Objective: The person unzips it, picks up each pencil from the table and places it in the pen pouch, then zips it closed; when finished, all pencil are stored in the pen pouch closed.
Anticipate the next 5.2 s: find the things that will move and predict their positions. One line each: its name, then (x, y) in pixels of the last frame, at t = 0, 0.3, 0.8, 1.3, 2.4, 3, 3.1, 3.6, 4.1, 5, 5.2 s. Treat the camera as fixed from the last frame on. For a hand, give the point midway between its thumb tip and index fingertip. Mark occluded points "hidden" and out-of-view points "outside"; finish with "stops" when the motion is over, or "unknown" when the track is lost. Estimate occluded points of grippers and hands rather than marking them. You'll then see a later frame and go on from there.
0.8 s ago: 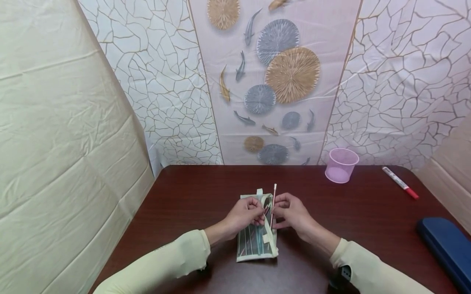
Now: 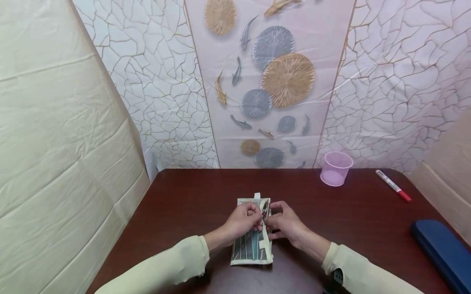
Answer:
mesh pen pouch with cream trim: (252, 232) (253, 232) (255, 231) (257, 230) (257, 228) (256, 228) (256, 227) (256, 224) (257, 222) (258, 222) (264, 227)
left hand: (265, 215) (266, 216) (267, 214) (268, 212) (268, 210) (268, 210) (267, 210) (272, 219) (277, 243) (276, 247) (282, 255)
right hand: (272, 212) (271, 213) (269, 217) (277, 228) (282, 243) (280, 251) (279, 252) (281, 245) (283, 242) (280, 219) (283, 202)

